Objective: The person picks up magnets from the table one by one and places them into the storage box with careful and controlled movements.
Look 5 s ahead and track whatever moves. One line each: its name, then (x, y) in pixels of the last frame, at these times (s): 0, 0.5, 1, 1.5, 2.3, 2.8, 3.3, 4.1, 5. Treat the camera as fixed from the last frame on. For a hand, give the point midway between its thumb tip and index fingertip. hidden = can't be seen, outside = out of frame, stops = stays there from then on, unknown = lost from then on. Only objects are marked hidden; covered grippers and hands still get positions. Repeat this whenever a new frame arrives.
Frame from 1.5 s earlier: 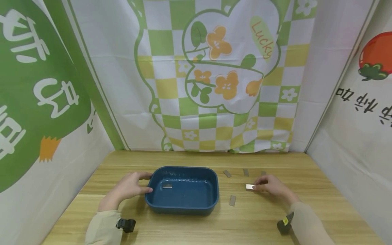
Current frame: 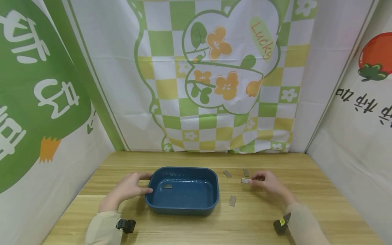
small rectangular silver magnet: (246, 181) (244, 179) (240, 176) (236, 174) (227, 173) (221, 171) (217, 171) (211, 171) (203, 168)
right hand: (243, 180) (241, 177) (238, 175) (234, 173) (225, 171) (219, 170) (214, 170) (209, 170) (200, 167)

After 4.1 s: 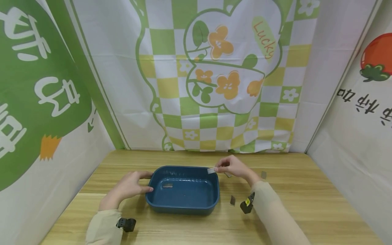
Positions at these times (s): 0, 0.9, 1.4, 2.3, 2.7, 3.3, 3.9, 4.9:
small rectangular silver magnet: (212, 170) (204, 168) (200, 168) (193, 169) (190, 171) (189, 172) (187, 174) (184, 191)
right hand: (209, 169) (201, 166) (198, 166) (191, 167) (188, 168) (187, 169) (185, 171) (187, 175)

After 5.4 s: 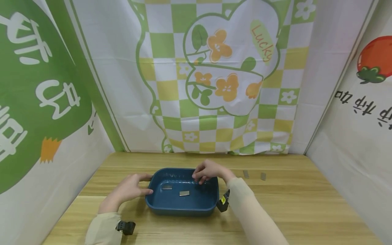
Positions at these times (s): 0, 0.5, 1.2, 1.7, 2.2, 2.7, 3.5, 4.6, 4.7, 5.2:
right hand: (188, 176) (191, 173) (197, 169) (203, 168) (211, 169) (218, 171) (230, 171) (243, 171) (244, 171) (249, 173)

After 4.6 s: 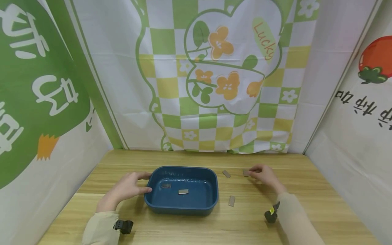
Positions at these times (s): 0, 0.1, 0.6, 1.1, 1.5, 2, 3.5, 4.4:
right hand: (243, 170) (244, 170) (248, 172) (254, 173) (257, 173) stops

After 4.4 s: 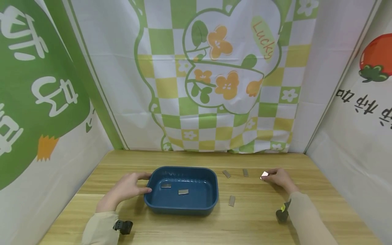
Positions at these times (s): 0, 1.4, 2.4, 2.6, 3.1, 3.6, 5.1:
small rectangular silver magnet: (264, 175) (264, 175) (262, 175) (261, 174) (258, 174) (253, 172) (235, 170)
right hand: (257, 174) (257, 174) (255, 174) (254, 174) (251, 172) (246, 170) (229, 169)

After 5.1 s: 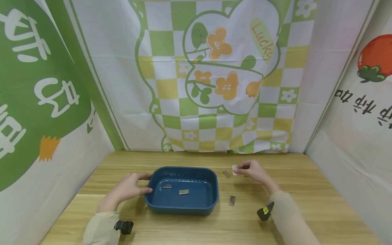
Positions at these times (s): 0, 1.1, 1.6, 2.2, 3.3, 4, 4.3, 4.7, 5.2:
small rectangular silver magnet: (235, 170) (221, 170) (216, 171) (212, 172) (205, 175) (202, 177) (202, 178) (200, 179) (198, 182)
right hand: (229, 169) (215, 169) (210, 169) (207, 170) (200, 173) (197, 174) (196, 175) (195, 176) (194, 178)

